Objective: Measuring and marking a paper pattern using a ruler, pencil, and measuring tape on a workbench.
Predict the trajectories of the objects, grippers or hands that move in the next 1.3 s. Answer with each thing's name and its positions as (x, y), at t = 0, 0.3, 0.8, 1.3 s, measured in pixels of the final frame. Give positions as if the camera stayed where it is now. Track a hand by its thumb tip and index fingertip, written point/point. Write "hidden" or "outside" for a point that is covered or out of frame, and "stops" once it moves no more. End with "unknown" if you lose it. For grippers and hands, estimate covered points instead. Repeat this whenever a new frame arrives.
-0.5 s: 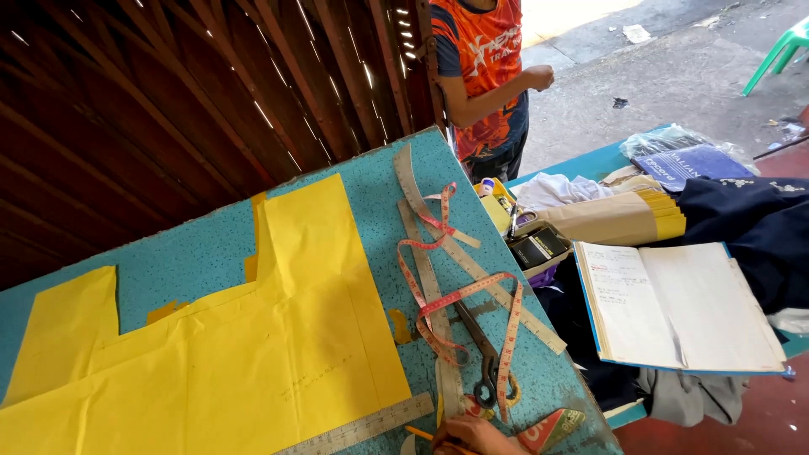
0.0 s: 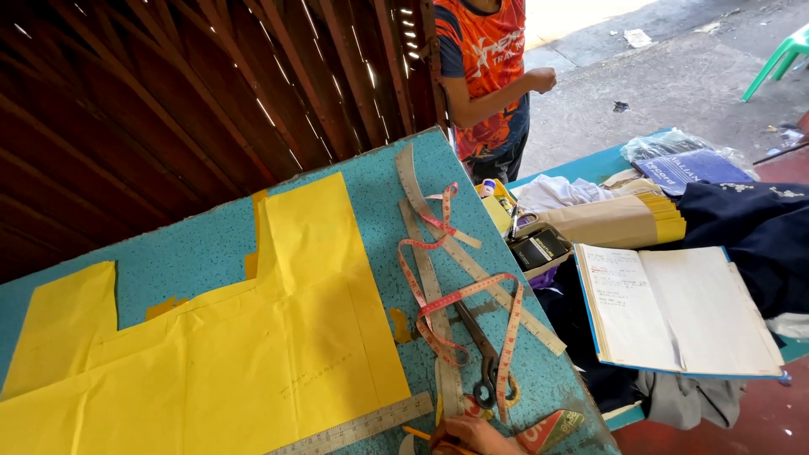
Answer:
orange pencil: (418, 434) (411, 434) (331, 425) outside
metal L-square ruler: (316, 442) (316, 442) outside outside
right hand: (433, 446)/(428, 443) outside/(394, 436) (319, 443)/(311, 444) outside

